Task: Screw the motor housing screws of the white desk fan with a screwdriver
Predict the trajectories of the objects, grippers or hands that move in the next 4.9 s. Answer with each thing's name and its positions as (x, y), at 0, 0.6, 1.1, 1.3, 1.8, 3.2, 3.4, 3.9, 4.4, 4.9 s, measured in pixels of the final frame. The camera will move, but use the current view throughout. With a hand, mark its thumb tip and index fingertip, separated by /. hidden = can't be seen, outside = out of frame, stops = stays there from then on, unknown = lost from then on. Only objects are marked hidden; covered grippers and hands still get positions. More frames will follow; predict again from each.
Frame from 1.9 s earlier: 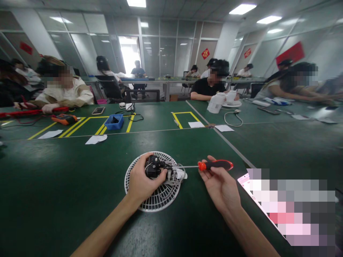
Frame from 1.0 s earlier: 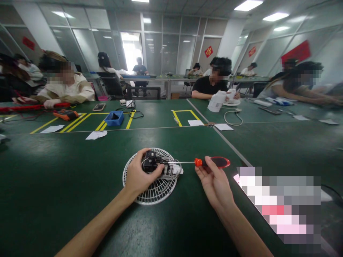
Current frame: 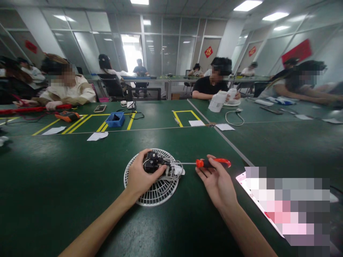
red and black screwdriver: (204, 163) (204, 163) (204, 163) (205, 163) (203, 163) (205, 163) (205, 164) (204, 165) (203, 167) (202, 181)
right hand: (209, 158)/(210, 156) (208, 156)/(211, 157) (208, 162)/(212, 158) (209, 162)/(214, 157) (208, 159)/(211, 159) (208, 158)/(212, 160) (209, 161)/(214, 158) (205, 159)/(211, 162) (207, 161)/(211, 164) (197, 168)/(196, 161)

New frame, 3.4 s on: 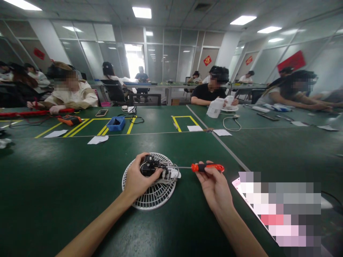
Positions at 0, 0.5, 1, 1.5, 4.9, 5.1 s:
red and black screwdriver: (200, 168) (199, 169) (199, 171) (198, 185) (201, 190) (201, 190)
right hand: (204, 166)/(210, 162) (201, 163)/(207, 166) (203, 165)/(207, 168) (193, 172)/(193, 165) (162, 207)/(163, 194) (163, 205)/(163, 194)

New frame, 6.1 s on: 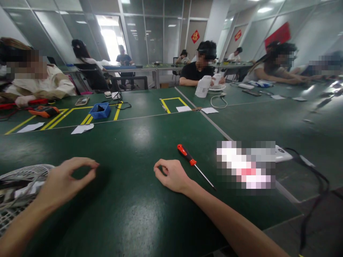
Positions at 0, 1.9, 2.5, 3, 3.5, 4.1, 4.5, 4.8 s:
white fan grille with black motor: (24, 188) (24, 188) (73, 171) (94, 164) (129, 150) (143, 151) stops
right hand: (156, 170)/(155, 172) (162, 162)/(160, 163) (158, 163)/(156, 158) (155, 164)/(153, 164) (166, 161)/(163, 162) (166, 163)/(168, 165) (170, 157)/(171, 161) (162, 159)/(161, 163)

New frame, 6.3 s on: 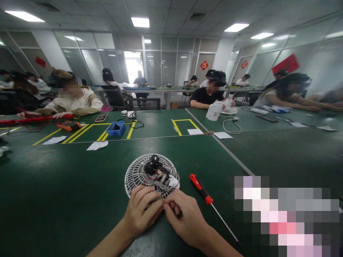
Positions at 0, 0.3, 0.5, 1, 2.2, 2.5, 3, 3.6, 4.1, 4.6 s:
red and black screwdriver: (206, 197) (206, 197) (206, 197) hidden hidden (195, 183) (196, 183) (196, 202) (198, 198) (200, 199)
left hand: (159, 202)/(163, 201) (160, 201)/(164, 201) (160, 201)/(165, 199) (163, 200)/(161, 203) (159, 195)/(164, 193) (162, 198)/(164, 196) (160, 199)/(160, 201) stops
right hand: (168, 205)/(166, 209) (171, 204)/(167, 209) (175, 196)/(172, 201) (187, 181)/(183, 174) (186, 181)/(183, 176) (190, 180)/(185, 174) (194, 185)/(189, 174) (187, 180)/(182, 174) (190, 172)/(188, 167) (194, 168)/(192, 167)

